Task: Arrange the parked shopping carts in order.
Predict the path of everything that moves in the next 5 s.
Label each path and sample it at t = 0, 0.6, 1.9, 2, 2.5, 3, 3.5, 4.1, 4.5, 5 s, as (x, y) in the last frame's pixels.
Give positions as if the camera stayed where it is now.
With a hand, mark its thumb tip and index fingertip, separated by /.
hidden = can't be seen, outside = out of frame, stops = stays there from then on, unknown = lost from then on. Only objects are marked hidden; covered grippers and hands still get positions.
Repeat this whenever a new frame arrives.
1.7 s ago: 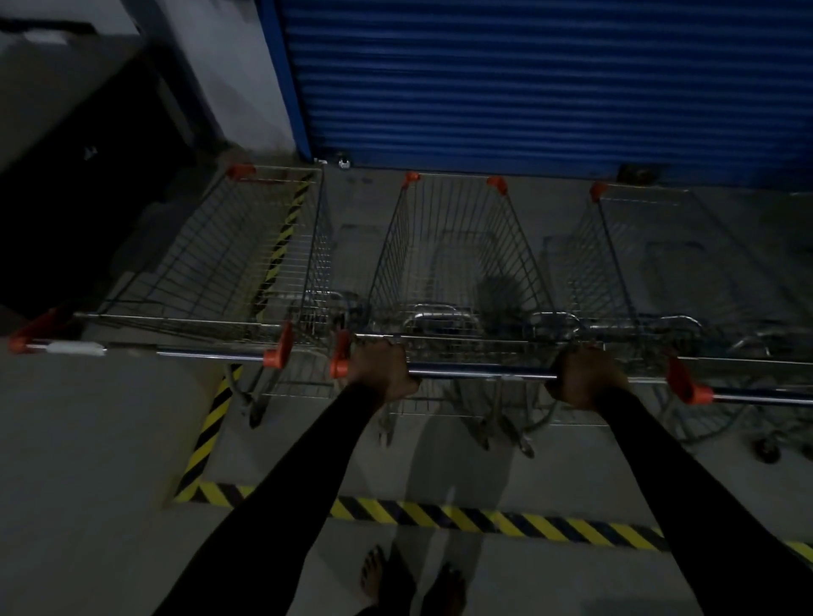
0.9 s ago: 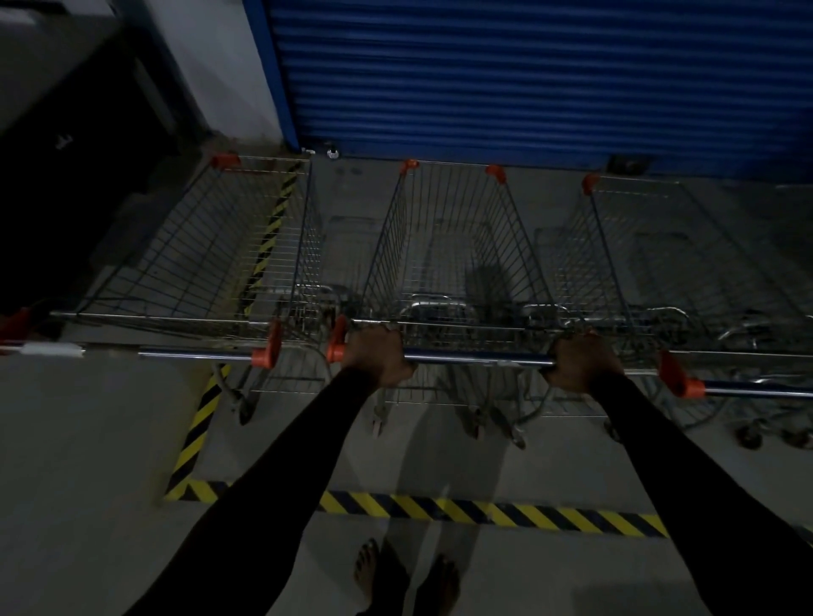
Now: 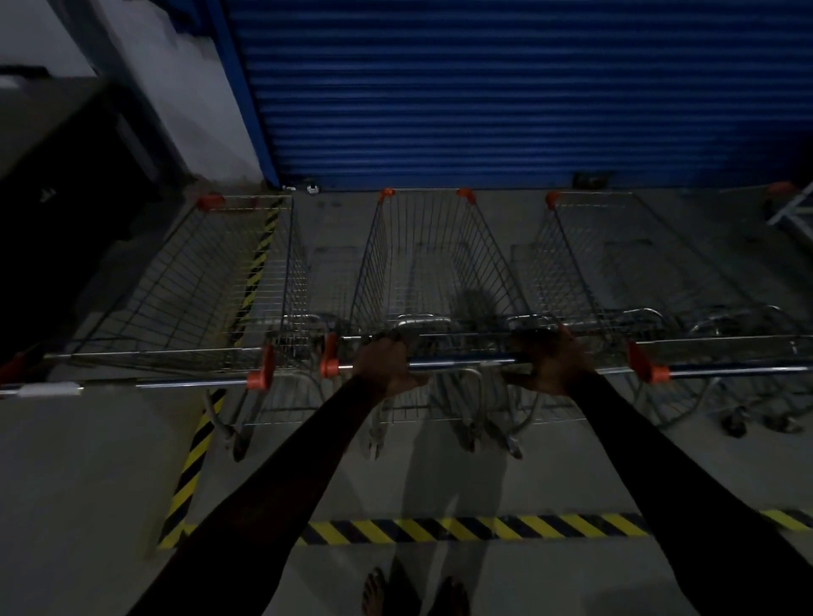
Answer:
wire shopping cart with orange front-left corner: (642, 286) (642, 286) (637, 288) (635, 286) (615, 277) (622, 281) (619, 281) (636, 279) (624, 278) (624, 278)
left hand: (430, 379)/(414, 341) (617, 376)/(591, 324) (683, 376)/(655, 368) (681, 372)/(652, 363) (658, 354)/(630, 340) (667, 361)/(639, 348) (670, 359)/(641, 345) (801, 373)/(760, 325) outside outside
right hand: (510, 364)/(512, 336) (653, 387)/(662, 340) outside outside (793, 352)/(797, 350) (809, 363)/(807, 361) (809, 362)/(807, 354) outside outside outside

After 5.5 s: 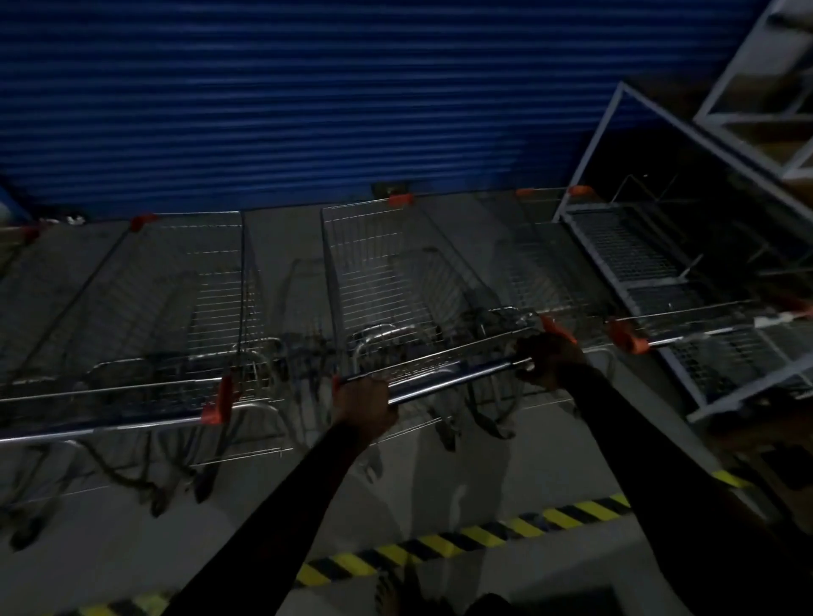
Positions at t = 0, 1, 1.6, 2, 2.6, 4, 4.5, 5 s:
wire shopping cart with white handle label: (616, 273) (616, 273) (616, 273) (616, 273) (616, 273) (675, 256) (668, 252) (677, 253)
left hand: (393, 402)/(375, 397) (360, 383)/(345, 375) (360, 384)/(347, 371) (399, 383)/(381, 355) (534, 372)/(495, 331) (663, 346)/(637, 344) (645, 337)/(620, 330) (646, 336)/(622, 328)
right hand: (518, 371)/(517, 352) (503, 366)/(513, 358) (501, 367)/(512, 359) (492, 376)/(508, 357) (550, 348)/(553, 313) (770, 334)/(766, 324) (754, 325)/(756, 317) (758, 320)/(758, 317)

